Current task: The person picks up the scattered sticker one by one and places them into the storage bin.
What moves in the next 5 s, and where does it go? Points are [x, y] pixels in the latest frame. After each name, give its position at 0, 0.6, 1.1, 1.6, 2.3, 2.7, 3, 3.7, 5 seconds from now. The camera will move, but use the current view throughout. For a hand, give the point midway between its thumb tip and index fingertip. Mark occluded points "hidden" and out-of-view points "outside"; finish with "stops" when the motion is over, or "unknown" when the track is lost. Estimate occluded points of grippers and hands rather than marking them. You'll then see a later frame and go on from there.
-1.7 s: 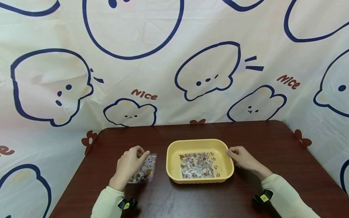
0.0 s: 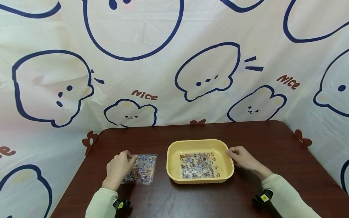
clear sticker sheet with small blue cartoon figures: [140, 169] [140, 169] [140, 169] [140, 169] [139, 169] [139, 169] [138, 169] [137, 167] [138, 161]
left hand: [131, 159] [128, 164] [128, 168] [127, 169] [126, 168] [125, 168] [125, 168] [124, 165] [125, 159]

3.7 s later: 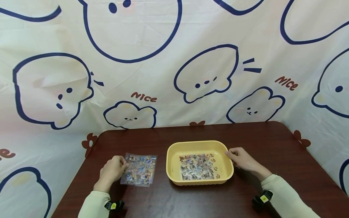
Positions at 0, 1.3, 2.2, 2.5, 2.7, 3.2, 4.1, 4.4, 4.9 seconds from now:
clear sticker sheet with small blue cartoon figures: [137, 169] [138, 163] [140, 159] [140, 158] [141, 157] [143, 155] [149, 154] [151, 153] [151, 151]
left hand: [124, 167] [124, 161] [125, 157] [126, 155] [126, 155] [128, 153] [134, 152] [136, 151] [136, 149]

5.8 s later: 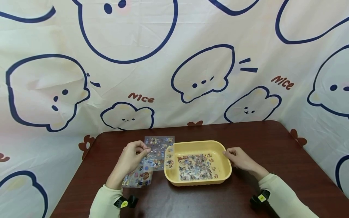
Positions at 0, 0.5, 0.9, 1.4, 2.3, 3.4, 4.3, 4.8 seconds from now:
clear sticker sheet with small blue cartoon figures: [159, 153] [164, 153] [169, 153] [175, 156] [181, 160] [185, 165] [189, 168] [189, 168]
left hand: [145, 151] [151, 151] [156, 152] [162, 154] [168, 158] [173, 160] [173, 157] [169, 155]

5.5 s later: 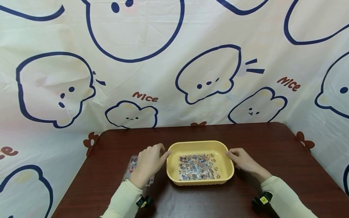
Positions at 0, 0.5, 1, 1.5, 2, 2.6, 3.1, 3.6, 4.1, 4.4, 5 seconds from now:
left hand: [164, 152] [158, 151] [153, 152] [145, 153] [139, 154] [132, 159] [130, 165] [131, 167] [130, 164] [126, 167] [126, 169]

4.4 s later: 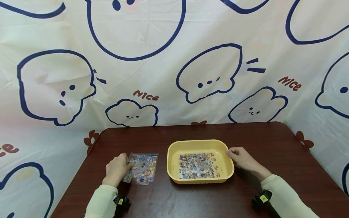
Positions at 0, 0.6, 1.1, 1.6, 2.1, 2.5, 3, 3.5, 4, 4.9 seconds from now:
clear sticker sheet with colorful cartoon characters: [138, 168] [138, 168] [138, 169] [139, 168] [140, 165] [140, 164] [140, 162] [141, 159] [142, 157] [143, 154]
left hand: [127, 165] [126, 167] [125, 166] [126, 165] [126, 162] [126, 161] [126, 158] [127, 156] [127, 155] [128, 151]

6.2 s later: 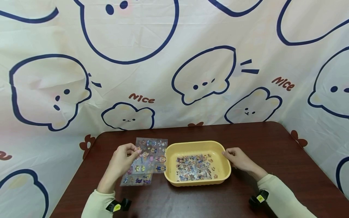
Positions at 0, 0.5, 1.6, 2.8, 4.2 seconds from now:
clear sticker sheet with colorful cartoon characters: [150, 155] [156, 155] [170, 156] [180, 159] [186, 165]
left hand: [135, 152] [141, 153] [156, 153] [167, 157] [173, 161]

